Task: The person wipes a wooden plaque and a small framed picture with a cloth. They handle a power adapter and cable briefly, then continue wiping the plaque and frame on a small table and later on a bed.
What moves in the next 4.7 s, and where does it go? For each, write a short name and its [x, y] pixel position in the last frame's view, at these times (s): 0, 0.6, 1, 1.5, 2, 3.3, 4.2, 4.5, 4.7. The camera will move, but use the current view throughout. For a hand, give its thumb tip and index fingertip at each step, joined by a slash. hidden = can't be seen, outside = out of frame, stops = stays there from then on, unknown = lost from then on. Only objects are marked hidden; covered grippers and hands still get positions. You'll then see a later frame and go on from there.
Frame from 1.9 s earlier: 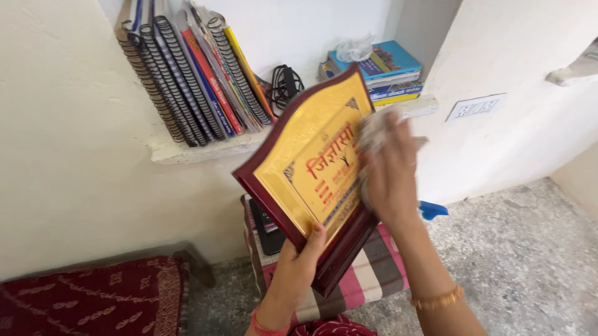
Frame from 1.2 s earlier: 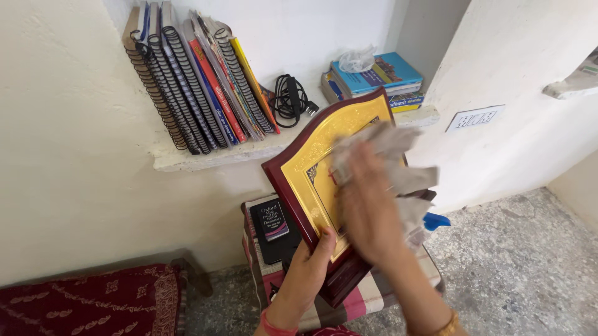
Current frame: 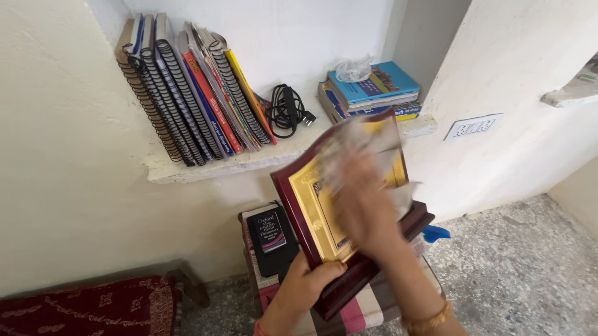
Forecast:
wooden plaque with gold face: [341, 210] [355, 225] [352, 231] [345, 235] [296, 220] outside outside outside outside
white wiping cloth: [360, 154] [379, 141] [366, 147] [352, 166] [377, 211] outside outside outside outside
left hand: [339, 267]/[343, 250] [336, 280]/[343, 260] [335, 285]/[343, 261] [333, 287]/[337, 263] [290, 275]/[289, 249] outside outside outside outside
right hand: [344, 192]/[343, 159] [383, 141]/[373, 118] [362, 167]/[349, 143] [360, 186]/[354, 161] [388, 184]/[382, 178] outside outside outside outside

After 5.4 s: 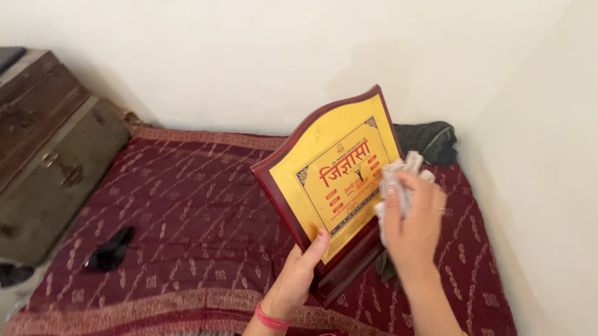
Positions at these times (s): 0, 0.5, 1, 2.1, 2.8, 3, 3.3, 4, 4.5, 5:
wooden plaque with gold face: [338, 189] [322, 190] [320, 180] [334, 212] [324, 185] [319, 202] [342, 204] [333, 218] [312, 186] [311, 179]
white wiping cloth: [397, 182] [390, 189] [348, 193] [377, 138] [305, 155] [366, 139] [284, 145] [385, 171] [368, 184] [372, 171]
left hand: [320, 231]/[329, 216] [294, 226]/[311, 215] [288, 219]/[311, 215] [306, 262]/[317, 242] [295, 245]/[309, 232] [294, 253]/[308, 234] [302, 261]/[310, 258] [301, 263]/[316, 245] [306, 227]/[315, 213] [305, 228]/[312, 214]
right hand: [388, 196]/[395, 185] [373, 201]/[378, 189] [337, 226]/[333, 203] [372, 137]/[372, 108] [289, 200]/[288, 166] [338, 164]/[339, 135] [274, 190]/[273, 158] [392, 158]/[399, 142] [340, 203]/[360, 183] [359, 187]/[372, 160]

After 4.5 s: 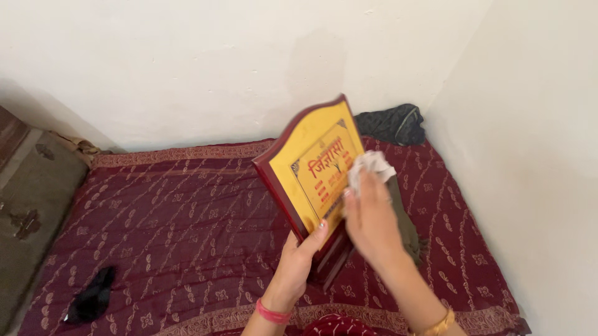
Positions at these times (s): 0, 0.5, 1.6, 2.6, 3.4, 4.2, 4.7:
wooden plaque with gold face: [318, 182] [316, 176] [279, 220] [36, 291] [74, 245] [66, 238] [65, 235]
white wiping cloth: [371, 170] [373, 157] [342, 220] [194, 285] [172, 313] [177, 323] [130, 220]
left hand: [322, 222]/[324, 207] [322, 224]/[322, 209] [289, 260]/[292, 241] [62, 329]/[68, 302] [108, 280]/[112, 259] [96, 284]/[108, 263] [106, 290]/[113, 264]
right hand: [349, 193]/[362, 170] [365, 175]/[370, 147] [340, 207]/[324, 205] [215, 259]/[192, 251] [176, 273]/[151, 277] [177, 258]/[160, 270] [145, 256]/[141, 244]

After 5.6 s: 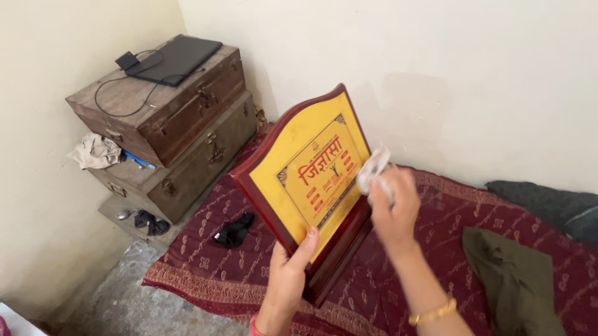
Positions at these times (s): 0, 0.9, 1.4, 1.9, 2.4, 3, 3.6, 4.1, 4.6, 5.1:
wooden plaque with gold face: [313, 187] [294, 186] [295, 187] [327, 202] [383, 218] [352, 222] [260, 201] [287, 132] [248, 172] [258, 198]
white wiping cloth: [374, 173] [309, 257] [356, 198] [391, 181] [386, 163] [383, 165] [332, 212] [301, 214] [247, 242] [268, 186]
left hand: [312, 231]/[315, 218] [291, 229]/[295, 215] [293, 232]/[294, 216] [316, 243]/[321, 234] [372, 251]/[364, 220] [331, 259]/[326, 242] [233, 229]/[235, 216] [191, 156]/[184, 149] [256, 187]/[277, 189] [263, 193]/[285, 194]
right hand: [372, 187]/[371, 185] [313, 290]/[316, 280] [353, 224]/[353, 226] [395, 167]/[389, 170] [400, 144]/[396, 158] [399, 134]/[394, 148] [319, 186]/[323, 185] [305, 170]/[317, 160] [256, 208]/[254, 188] [266, 175]/[266, 164]

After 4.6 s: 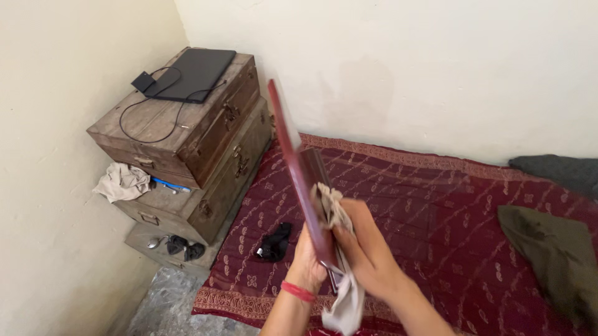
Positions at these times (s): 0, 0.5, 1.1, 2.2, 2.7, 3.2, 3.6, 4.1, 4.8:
wooden plaque with gold face: [304, 187] [321, 213] [298, 210] [334, 182] [321, 180] [390, 185] [400, 191] [388, 195] [375, 188]
white wiping cloth: [341, 266] [343, 200] [356, 242] [379, 292] [378, 272] [453, 266] [465, 267] [487, 232] [435, 184]
left hand: [318, 202]/[336, 200] [329, 208]/[346, 205] [302, 203]/[312, 193] [304, 189]/[314, 186] [290, 200]/[288, 190] [294, 187]/[288, 169] [338, 220]/[341, 216] [349, 229]/[354, 215] [368, 243]/[370, 227]
right hand: [343, 228]/[333, 206] [341, 190]/[334, 177] [336, 200]/[329, 190] [346, 222]/[344, 207] [347, 240]/[352, 215] [439, 217]/[439, 200] [456, 215]/[451, 200] [491, 175]/[490, 165] [429, 147]/[435, 114]

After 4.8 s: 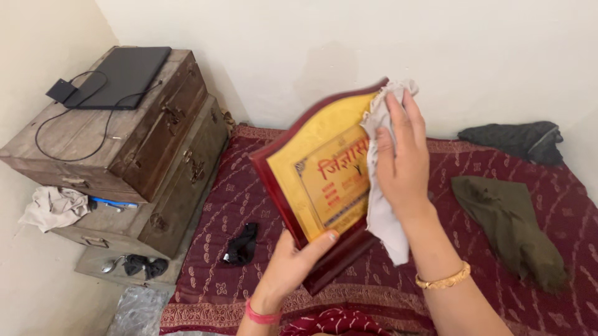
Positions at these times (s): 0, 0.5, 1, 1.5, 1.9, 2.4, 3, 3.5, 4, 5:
wooden plaque with gold face: [332, 182] [344, 201] [347, 200] [351, 200] [343, 209] [351, 207] [310, 194] [262, 166] [252, 172] [270, 177]
white wiping cloth: [383, 173] [380, 174] [384, 170] [388, 167] [367, 160] [331, 169] [341, 157] [284, 203] [305, 184] [322, 182]
left hand: [330, 238]/[332, 221] [336, 249]/[334, 232] [335, 246]/[333, 228] [336, 246]/[336, 227] [335, 249]/[334, 231] [336, 252]/[337, 234] [302, 230]/[305, 217] [259, 218]/[267, 206] [248, 219]/[258, 204] [267, 226]/[273, 215]
right hand: [374, 137]/[375, 103] [385, 117]/[374, 103] [396, 109]/[388, 94] [393, 116]/[380, 98] [369, 136]/[356, 121] [340, 157]/[323, 142] [331, 156]/[326, 128] [291, 230]/[282, 214] [309, 216]/[297, 202] [316, 175]/[308, 146]

